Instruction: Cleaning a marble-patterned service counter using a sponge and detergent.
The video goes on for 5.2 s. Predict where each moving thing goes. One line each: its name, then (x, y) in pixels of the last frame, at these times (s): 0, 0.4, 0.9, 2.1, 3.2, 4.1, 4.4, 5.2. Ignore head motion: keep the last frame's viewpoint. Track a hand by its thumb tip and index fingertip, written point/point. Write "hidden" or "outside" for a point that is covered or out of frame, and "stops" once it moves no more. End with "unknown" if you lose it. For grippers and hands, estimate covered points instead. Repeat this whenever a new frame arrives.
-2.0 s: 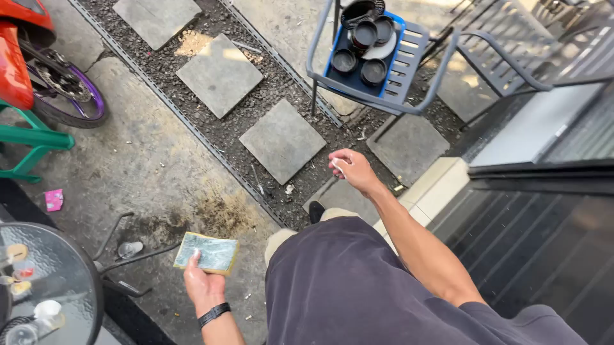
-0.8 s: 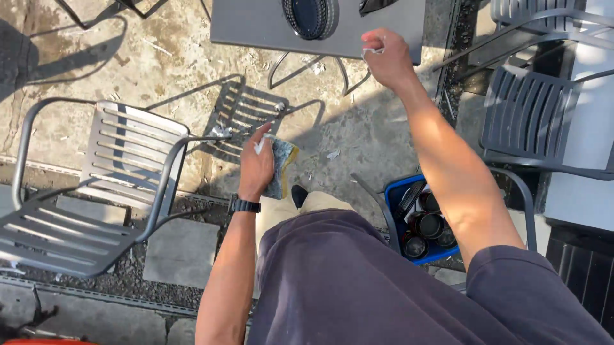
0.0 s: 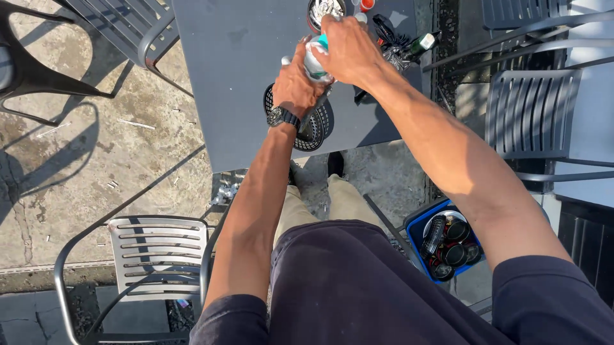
yellow and green sponge: (332, 177) (327, 81) (315, 102) (307, 103) (311, 178) outside outside outside
clear plastic water bottle: (316, 64) (361, 49) (354, 57) (356, 72) (333, 69) (525, 317) hidden hidden
teal bottle cap: (320, 41) (310, 31) (348, 50) (350, 81) (350, 81) hidden hidden hidden
left hand: (330, 77)/(310, 35) (349, 56)/(331, 44) (336, 68)/(324, 66) (287, 93)/(275, 98) (302, 162)/(305, 160) outside/(491, 334) outside outside
right hand: (312, 48)/(329, 34) (366, 21)/(347, 25) (376, 52)/(364, 41) (380, 78)/(328, 49) (317, 84)/(334, 48) outside outside outside

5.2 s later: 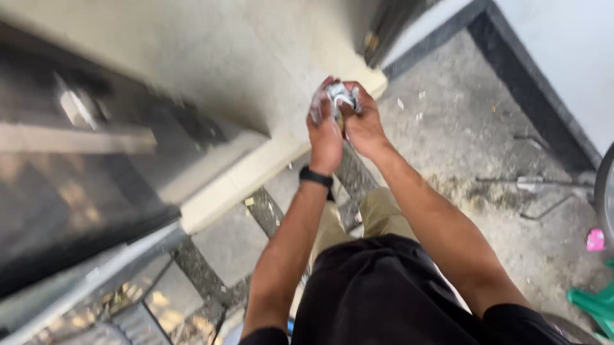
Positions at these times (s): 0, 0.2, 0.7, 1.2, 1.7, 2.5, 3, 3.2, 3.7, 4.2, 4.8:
yellow and green sponge: (339, 99) outside outside outside outside outside outside outside outside outside outside
left hand: (326, 94)/(328, 80) outside outside outside outside outside outside outside outside outside outside
right hand: (335, 114)/(335, 98) outside outside outside outside outside outside outside outside outside outside

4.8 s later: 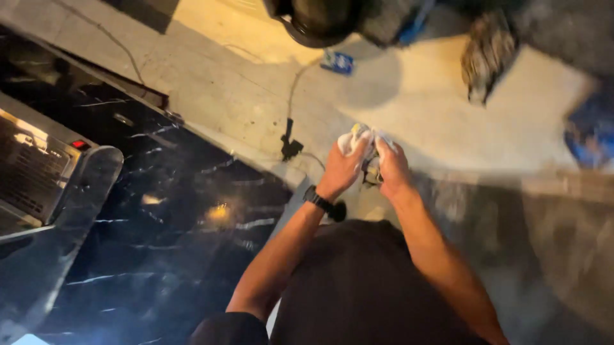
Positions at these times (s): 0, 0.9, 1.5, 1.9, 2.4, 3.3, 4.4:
yellow and green sponge: (367, 151) outside outside outside outside outside outside
left hand: (369, 133)/(367, 150) outside outside outside outside outside outside
right hand: (373, 133)/(371, 132) outside outside outside outside outside outside

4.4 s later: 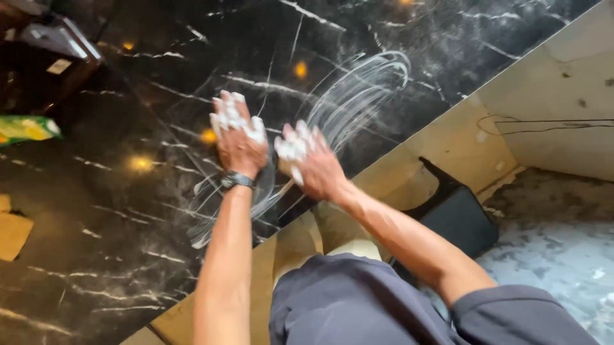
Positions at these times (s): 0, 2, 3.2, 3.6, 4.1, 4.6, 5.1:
yellow and green sponge: (293, 153) outside (241, 13) (237, 16) (126, 122) (71, 154) (71, 154)
green detergent pouch: (25, 129) (41, 129) (74, 97) (73, 102) (85, 106) (72, 125) (94, 89)
left hand: (258, 119)/(238, 95) (12, 131)/(3, 123) (47, 100)/(49, 100) (57, 119)/(53, 119) (61, 112)/(65, 116) (11, 126)/(53, 131) (114, 101)/(95, 96)
right hand: (289, 149)/(288, 127) outside (237, 22)/(250, 12) (237, 25)/(249, 14) (150, 110)/(134, 93) (97, 133)/(107, 110) (109, 102)/(128, 80)

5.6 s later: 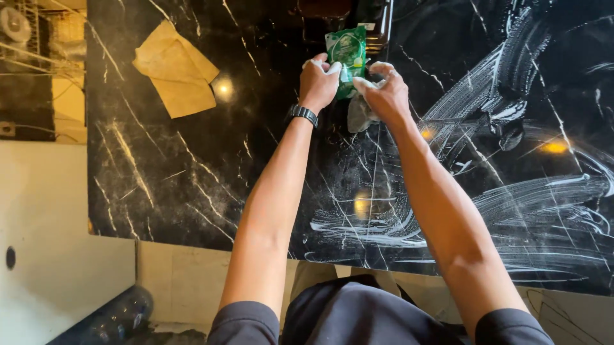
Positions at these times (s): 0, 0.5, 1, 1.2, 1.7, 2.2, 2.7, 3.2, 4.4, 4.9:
green detergent pouch: (346, 58) (361, 45) (372, 61) (369, 49) (349, 40) (352, 38) (348, 39) (345, 36) (344, 45) (339, 35)
left hand: (338, 64)/(330, 65) (343, 42)/(341, 36) (348, 59)/(336, 48) (352, 62)/(345, 40) (330, 44)/(337, 47) (345, 56)/(345, 48) (336, 55)/(329, 63) (334, 41)/(321, 48) (332, 54)/(332, 49) (318, 44)/(318, 49)
right hand: (356, 79)/(370, 70) (363, 65)/(375, 54) (379, 62)/(374, 41) (371, 57)/(374, 61) (367, 38)/(360, 48) (373, 44)/(377, 34) (358, 48)/(369, 58) (353, 48)/(360, 42) (354, 49)/(357, 39) (363, 71)/(360, 59)

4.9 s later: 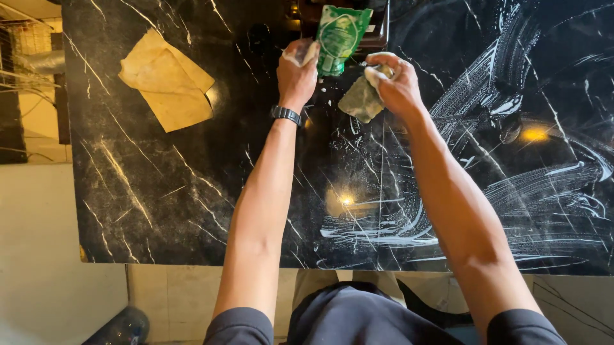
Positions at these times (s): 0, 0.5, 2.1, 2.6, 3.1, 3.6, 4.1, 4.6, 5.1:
yellow and green sponge: (363, 99) (357, 105) (350, 149) (480, 205) (475, 188) (550, 190) (582, 209) (553, 112) outside
left hand: (317, 49)/(317, 53) (322, 58)/(317, 53) (248, 172)/(238, 160) (345, 170)/(342, 155) (480, 197)/(469, 174) (537, 197)/(534, 179) (518, 188)/(521, 164) (515, 132)/(520, 103) outside
right hand: (368, 74)/(364, 62) (362, 79)/(362, 63) (356, 165)/(354, 149) (487, 206)/(492, 197) (481, 210)/(485, 198) (565, 194)/(568, 180) (592, 208)/(590, 196) (558, 117)/(556, 111) outside

